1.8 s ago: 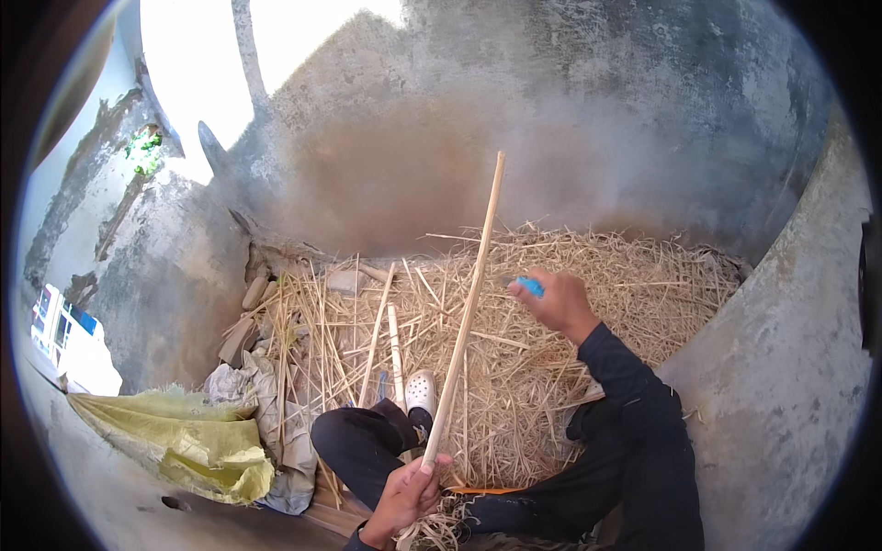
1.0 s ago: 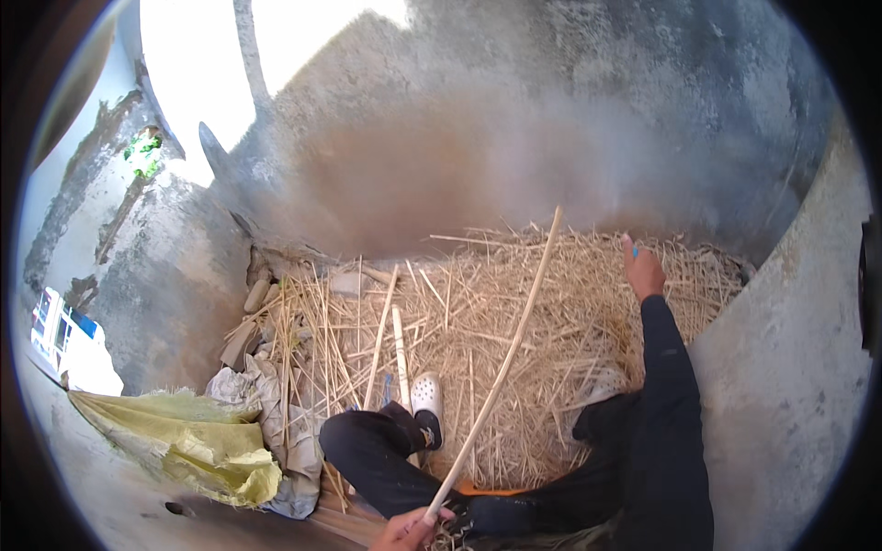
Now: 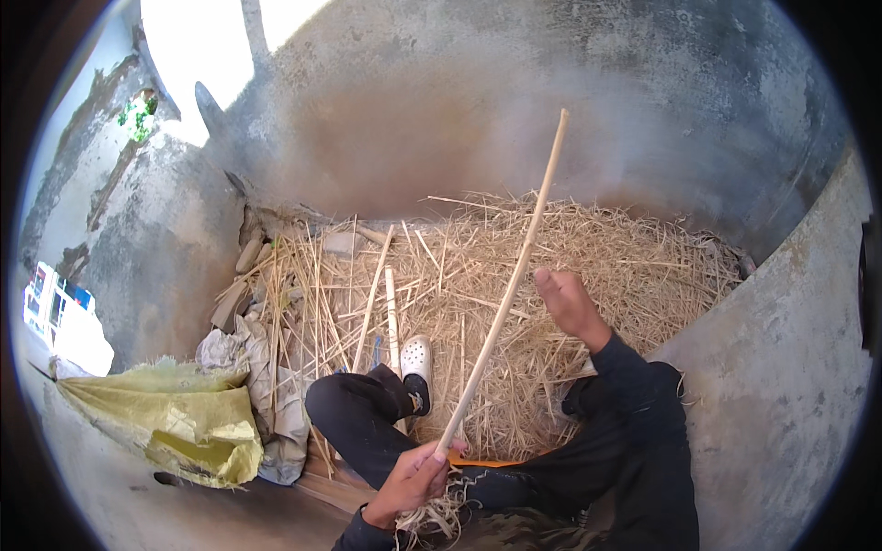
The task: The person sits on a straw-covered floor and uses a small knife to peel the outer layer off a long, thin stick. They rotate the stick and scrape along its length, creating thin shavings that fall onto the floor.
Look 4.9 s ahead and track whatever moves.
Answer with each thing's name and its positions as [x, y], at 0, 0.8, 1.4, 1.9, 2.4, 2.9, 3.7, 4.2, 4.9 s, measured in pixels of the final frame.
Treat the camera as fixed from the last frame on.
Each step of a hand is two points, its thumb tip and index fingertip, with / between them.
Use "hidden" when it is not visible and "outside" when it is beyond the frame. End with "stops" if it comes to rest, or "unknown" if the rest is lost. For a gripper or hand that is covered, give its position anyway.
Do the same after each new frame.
long pale bamboo stick: [503, 307] [490, 314] [494, 328] [485, 315] [491, 316] [471, 312] [485, 305] [491, 312] [505, 321]
small blue-handled knife: [553, 280] [512, 310] [533, 294] [488, 369] [522, 292] [556, 254] [500, 342] [522, 295] [541, 257]
left hand: [442, 452]/[464, 447] [451, 442]/[461, 431] [452, 442]/[470, 435] [451, 426]/[475, 425] [468, 440]/[491, 435] [440, 431]/[464, 426] [458, 407]/[488, 410] [470, 422]/[495, 423] [481, 439]/[503, 442]
right hand: [536, 275]/[547, 302] [493, 325]/[527, 328] [520, 276]/[536, 315] [477, 367]/[515, 352] [507, 298]/[543, 295] [538, 242]/[554, 272] [480, 358]/[521, 349] [502, 309]/[541, 299] [531, 256]/[559, 259]

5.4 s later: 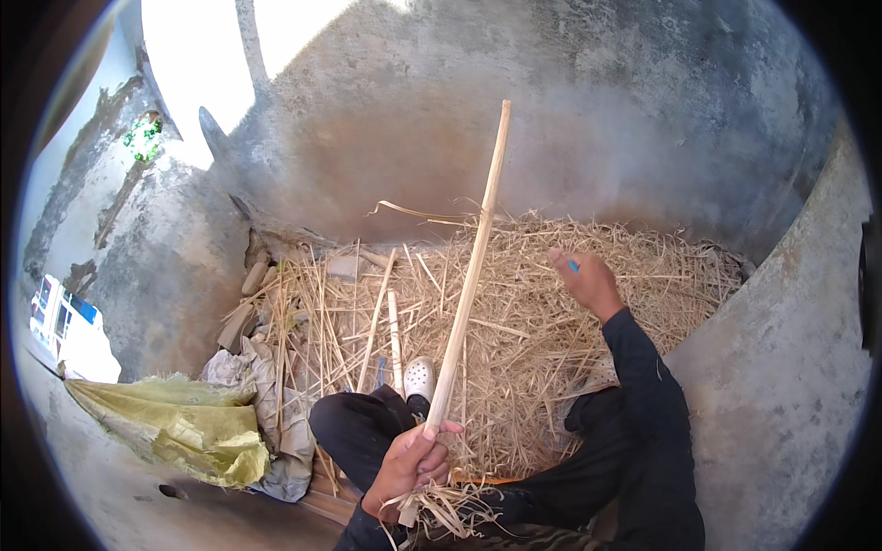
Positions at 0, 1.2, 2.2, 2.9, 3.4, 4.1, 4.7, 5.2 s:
long pale bamboo stick: [466, 303] [497, 342] [477, 320] [496, 328] [521, 334] [499, 321] [501, 333] [511, 341]
small blue-handled knife: [572, 266] [532, 297] [500, 366] [512, 345] [565, 258] [527, 322] [512, 355] [561, 274]
left hand: [431, 428]/[461, 430] [462, 451]/[482, 463] [443, 433]/[464, 447] [459, 455]/[478, 467] [480, 465]/[494, 479] [465, 453]/[484, 460] [463, 476]/[474, 472] [467, 474]/[480, 481]
right hand: [552, 260]/[574, 286] [516, 302]/[550, 302] [488, 367]/[524, 359] [492, 360]/[531, 346] [546, 261]/[572, 271] [504, 345]/[542, 337] [496, 360]/[531, 353] [542, 272]/[571, 293]

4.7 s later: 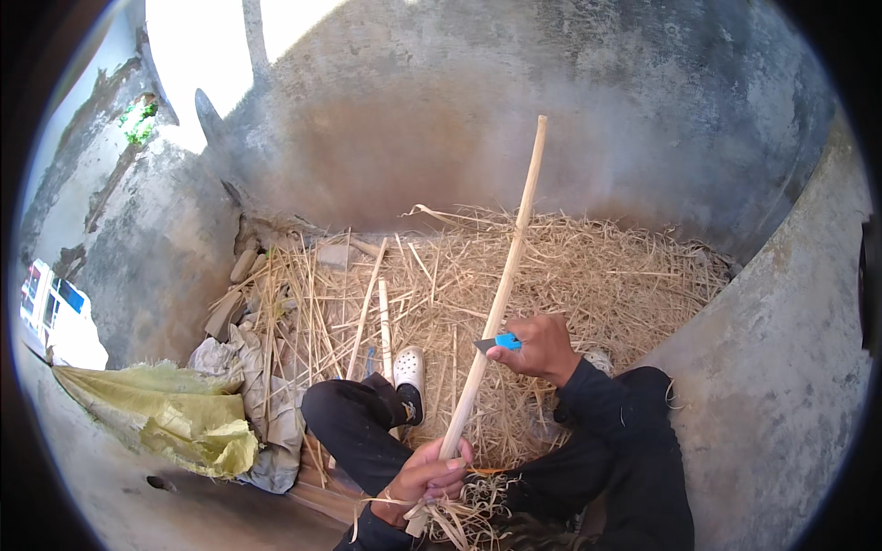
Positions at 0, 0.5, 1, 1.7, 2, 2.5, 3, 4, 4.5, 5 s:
small blue-handled knife: [503, 342] [549, 264] [513, 334] [525, 305] [548, 270] [509, 337] [501, 359] [486, 379] [497, 337] [524, 291]
left hand: [459, 462]/[468, 457] [462, 459]/[474, 466] [464, 431]/[477, 443] [491, 458]/[478, 454] [497, 472]/[484, 463] [481, 444]/[477, 444] [492, 455]/[476, 448] [478, 442]/[469, 437] [485, 456]/[464, 444] [497, 473]/[471, 457]
right hand: [488, 346]/[520, 340] [532, 261]/[559, 283] [490, 355]/[527, 347] [504, 316]/[542, 311] [525, 272]/[554, 279] [496, 337]/[523, 348] [484, 360]/[518, 353] [472, 386]/[506, 372] [476, 355]/[515, 350] [505, 297]/[536, 307]

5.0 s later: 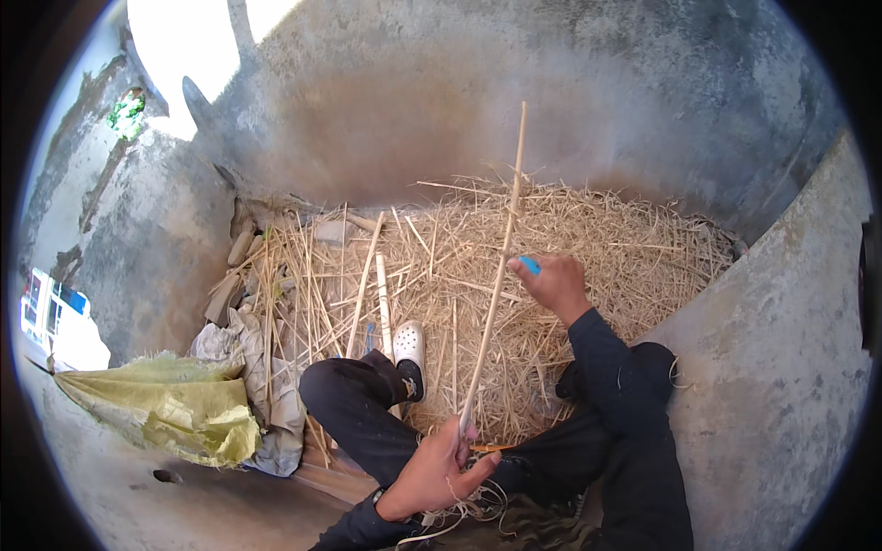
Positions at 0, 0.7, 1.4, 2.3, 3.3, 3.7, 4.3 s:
small blue-handled knife: [528, 263] [516, 294] [523, 283] [505, 321] [511, 300] [503, 313] [526, 278]
left hand: [499, 455]/[474, 437] [485, 431]/[471, 414] [489, 446]/[471, 422] [463, 406]/[481, 418] [467, 422]/[474, 430] [465, 427]/[462, 437] [453, 424]/[469, 439]
right hand: [508, 269]/[540, 280] [491, 314]/[524, 316] [503, 291]/[536, 295] [484, 333]/[522, 333] [489, 315]/[523, 318] [485, 321]/[514, 320] [508, 284]/[534, 298]

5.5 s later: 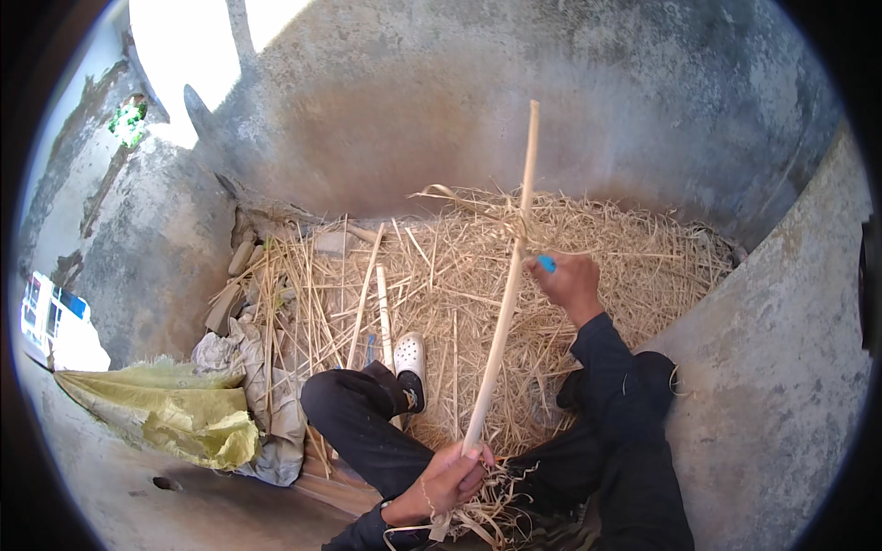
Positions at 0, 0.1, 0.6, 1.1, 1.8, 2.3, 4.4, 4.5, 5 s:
long pale bamboo stick: [506, 313] [513, 319] [494, 307] [491, 307] [482, 303] [494, 310] [503, 309] [506, 309] [497, 315]
small blue-handled knife: [544, 262] [556, 257] [519, 305] [513, 318] [499, 324] [498, 342] [526, 302] [532, 291] [545, 285]
left hand: [475, 444]/[490, 457] [479, 450]/[494, 464] [452, 426]/[469, 450] [470, 398]/[481, 384] [467, 405]/[470, 384] [466, 423]/[470, 404] [469, 436]/[466, 407] [470, 437]/[467, 407] [467, 416]/[474, 392]
right hand: [516, 272]/[549, 282] [532, 255]/[560, 269] [497, 306]/[511, 328] [492, 333]/[519, 332] [480, 342]/[515, 336] [487, 334]/[519, 332] [508, 306]/[539, 308] [511, 300]/[542, 303] [518, 282]/[545, 307]

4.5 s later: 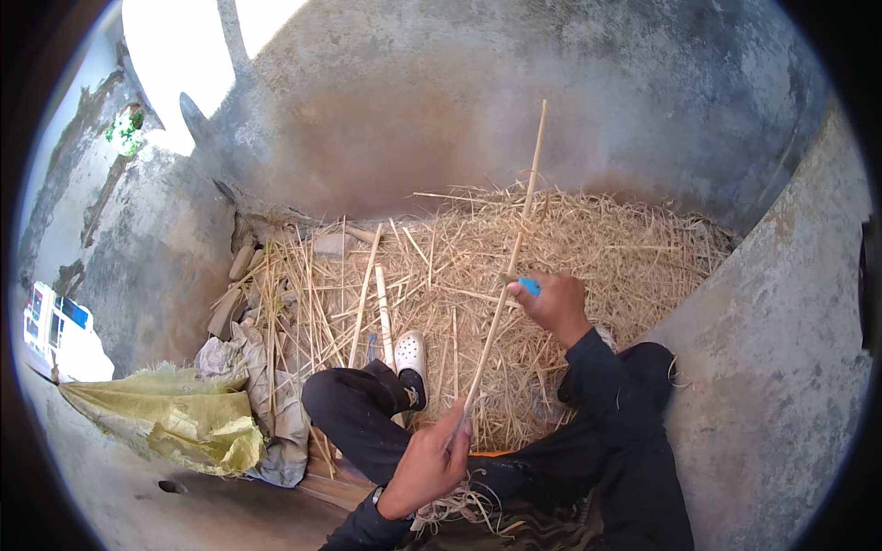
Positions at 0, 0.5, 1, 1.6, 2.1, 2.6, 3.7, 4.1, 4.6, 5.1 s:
long pale bamboo stick: [500, 303] [492, 309] [490, 302] [481, 311] [491, 301] [491, 312] [488, 308] [505, 320] [485, 308] [495, 303]
small blue-handled knife: [526, 285] [540, 279] [487, 361] [499, 326] [508, 316] [537, 279] [504, 318] [552, 263] [508, 310] [503, 333]
left hand: [469, 431]/[464, 401] [465, 410]/[471, 386] [461, 412]/[461, 378] [461, 411]/[470, 389] [471, 414]/[477, 391] [461, 420]/[472, 401] [461, 424]/[465, 397] [467, 431]/[472, 404] [464, 416]/[471, 393] [467, 414]/[469, 386]
right hand: [506, 294]/[537, 297] [512, 277]/[541, 301] [470, 375]/[507, 362] [473, 343]/[504, 339] [488, 326]/[527, 318] [511, 278]/[543, 297] [482, 328]/[513, 329] [527, 260]/[555, 273] [485, 319]/[518, 324] [478, 351]/[511, 343]

